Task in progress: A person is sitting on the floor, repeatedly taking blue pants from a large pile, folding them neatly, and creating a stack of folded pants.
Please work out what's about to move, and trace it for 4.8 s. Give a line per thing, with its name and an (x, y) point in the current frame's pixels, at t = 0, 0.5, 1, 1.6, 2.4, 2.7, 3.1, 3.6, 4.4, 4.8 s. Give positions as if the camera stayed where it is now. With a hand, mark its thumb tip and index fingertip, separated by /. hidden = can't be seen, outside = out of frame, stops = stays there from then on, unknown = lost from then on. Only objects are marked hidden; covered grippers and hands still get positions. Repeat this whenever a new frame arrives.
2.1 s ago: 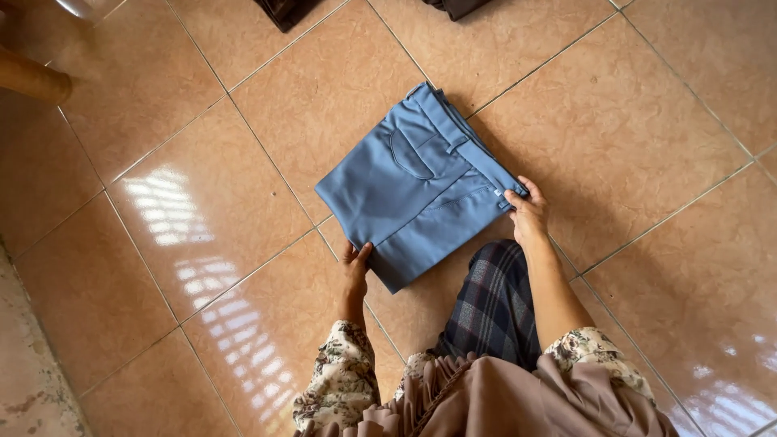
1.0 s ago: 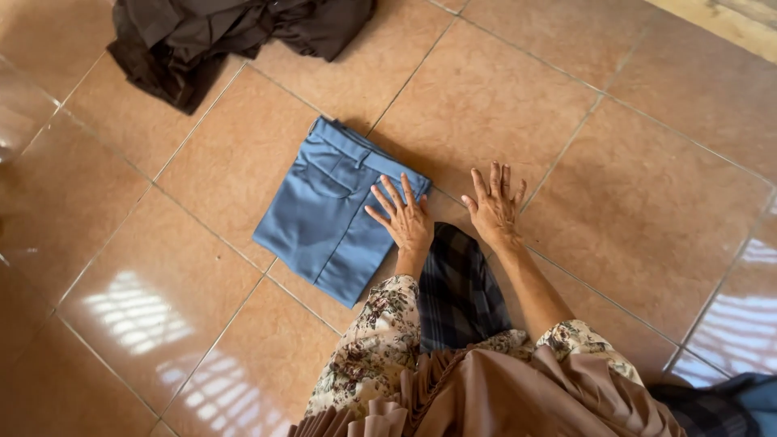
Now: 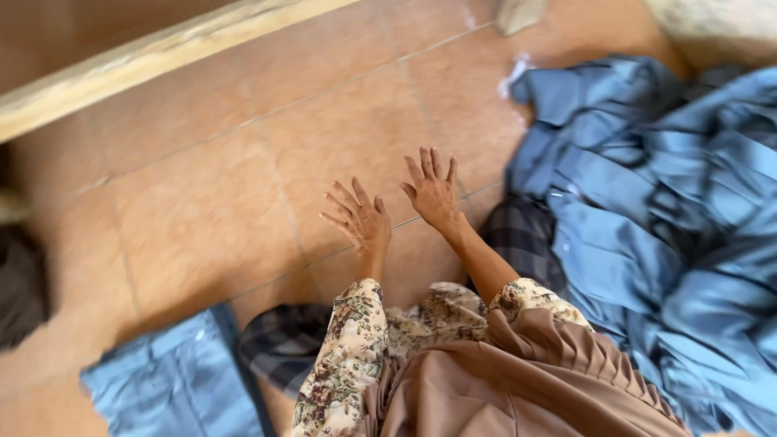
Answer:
blue pants: hidden outside outside (773, 299) (713, 254) (643, 254) (610, 246) (608, 240) (611, 251) (604, 229)
left hand: (378, 199)/(353, 181) (584, 214)/(595, 180) (624, 236)/(628, 206) (533, 187)/(528, 175) (459, 215)/(470, 211) (401, 246)/(399, 235) (463, 184)/(456, 178) (464, 195)/(454, 198) (467, 178)/(460, 178) (473, 140)/(470, 115)
right hand: (401, 185)/(407, 159) (609, 202)/(643, 185) (744, 262)/(774, 238) (624, 213)/(635, 188) (677, 167)/(694, 133) (606, 131)/(613, 119) (540, 140)/(537, 136) (536, 135)/(523, 136) (512, 159)/(512, 161) (494, 163)/(505, 170)

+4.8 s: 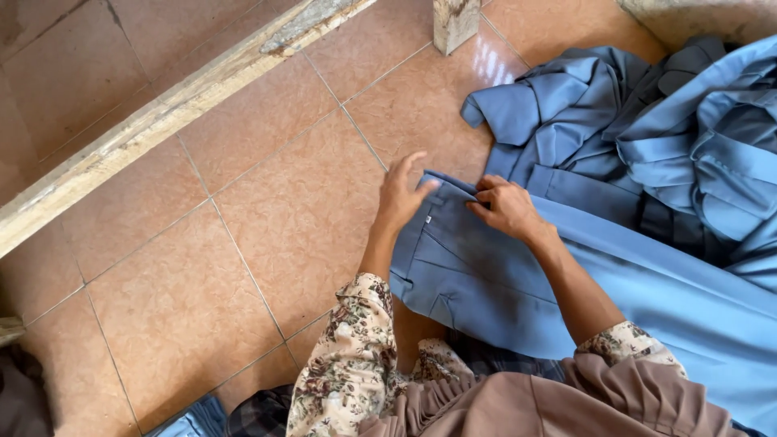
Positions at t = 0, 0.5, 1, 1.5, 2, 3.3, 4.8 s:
blue pants: (595, 279) (620, 292) (522, 169) (346, 211) (278, 279) (279, 300) (288, 294)
left hand: (437, 188)/(429, 161) (443, 174)/(439, 160) (324, 140)/(329, 124) (198, 314)/(205, 315) (186, 385)/(197, 390) (171, 396)/(193, 382) (412, 269)/(414, 257)
right hand: (466, 206)/(481, 209) (582, 240)/(590, 230) (612, 121)/(631, 111) (399, 236)/(400, 239) (304, 312)/(307, 311) (410, 285)/(400, 287) (368, 242)/(369, 217)

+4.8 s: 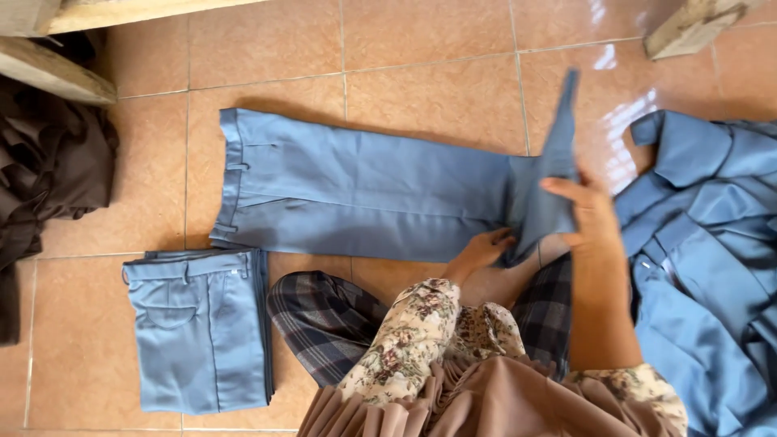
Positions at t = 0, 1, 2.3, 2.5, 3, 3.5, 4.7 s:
blue pants: (395, 194) (368, 187) (447, 202) (448, 205) (396, 233) (408, 214) (354, 228)
left hand: (509, 236)/(508, 227) (371, 240)/(369, 222) (387, 245)/(361, 231) (398, 254)/(372, 242) (362, 269)/(360, 253) (429, 215)/(433, 218) (288, 286)/(289, 257)
right hand: (540, 185)/(548, 162) (501, 223)/(515, 211) (456, 286)/(464, 246) (464, 286)/(468, 244) (459, 290)/(442, 254) (435, 277)/(450, 268) (417, 152)/(423, 140)

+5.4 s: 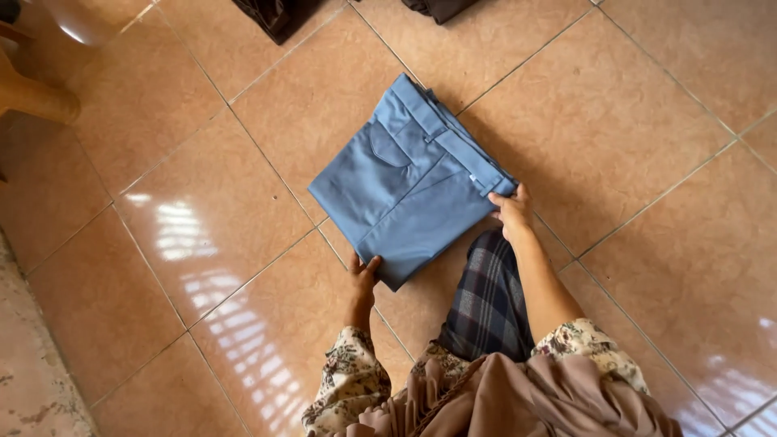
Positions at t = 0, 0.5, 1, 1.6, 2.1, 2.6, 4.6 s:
blue pants: (410, 182) (405, 181) (429, 175) stops
left hand: (378, 254)/(358, 241) (367, 245)/(342, 240) (439, 217)/(417, 190) (552, 234)/(548, 197) (663, 331)/(687, 299) outside outside
right hand: (488, 191)/(508, 178) (489, 188)/(518, 169) (466, 212)/(471, 181) (578, 239)/(605, 217) (694, 351)/(743, 351) outside unknown

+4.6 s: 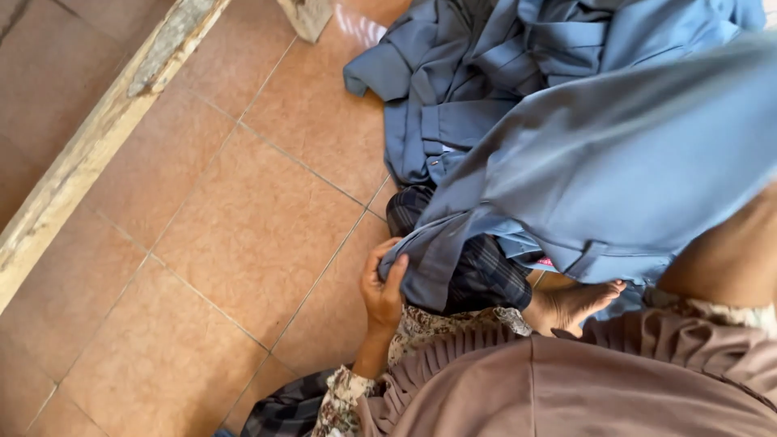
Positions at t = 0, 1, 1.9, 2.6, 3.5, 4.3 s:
blue pants: (595, 170) (509, 190) (463, 203) (481, 213) (238, 162) (297, 248)
left hand: (405, 253)/(404, 252) (371, 277)/(372, 281) (280, 227)/(277, 218) (296, 250)/(293, 238) (64, 286)/(57, 270) (260, 326)/(288, 338)

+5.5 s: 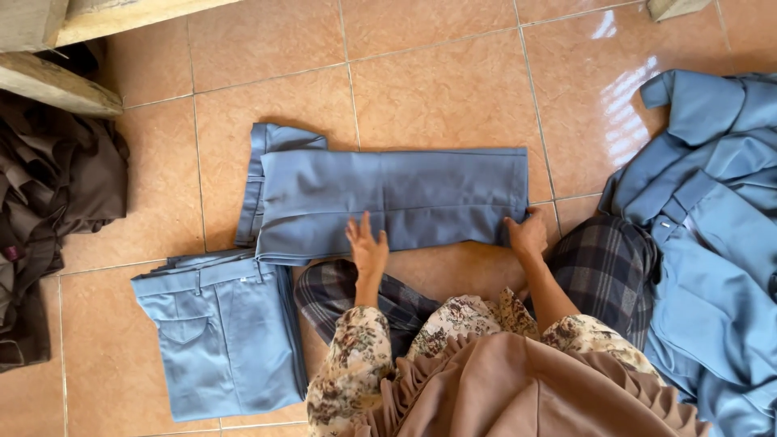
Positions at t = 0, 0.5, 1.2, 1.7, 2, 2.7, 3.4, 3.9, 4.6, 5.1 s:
blue pants: (388, 198) (394, 193) (389, 195) (444, 195) (400, 188) (388, 192) (460, 185) (455, 195) (409, 214) (448, 185)
left hand: (378, 232)/(360, 213) (392, 244)/(378, 224) (397, 243)/(387, 222) (513, 247)/(518, 227) (444, 204)/(454, 204) (389, 234)/(385, 212) (423, 203)/(434, 209) (404, 242)/(385, 238) (383, 241)/(377, 238) (456, 199)/(454, 201)
right hand: (506, 217)/(528, 209) (523, 174)/(534, 160) (509, 200)/(526, 192) (608, 167)/(617, 121) (469, 189)/(482, 146) (502, 217)/(518, 204) (456, 204)/(468, 167) (470, 258)/(482, 218) (459, 265)/(450, 229) (454, 235)/(460, 239)

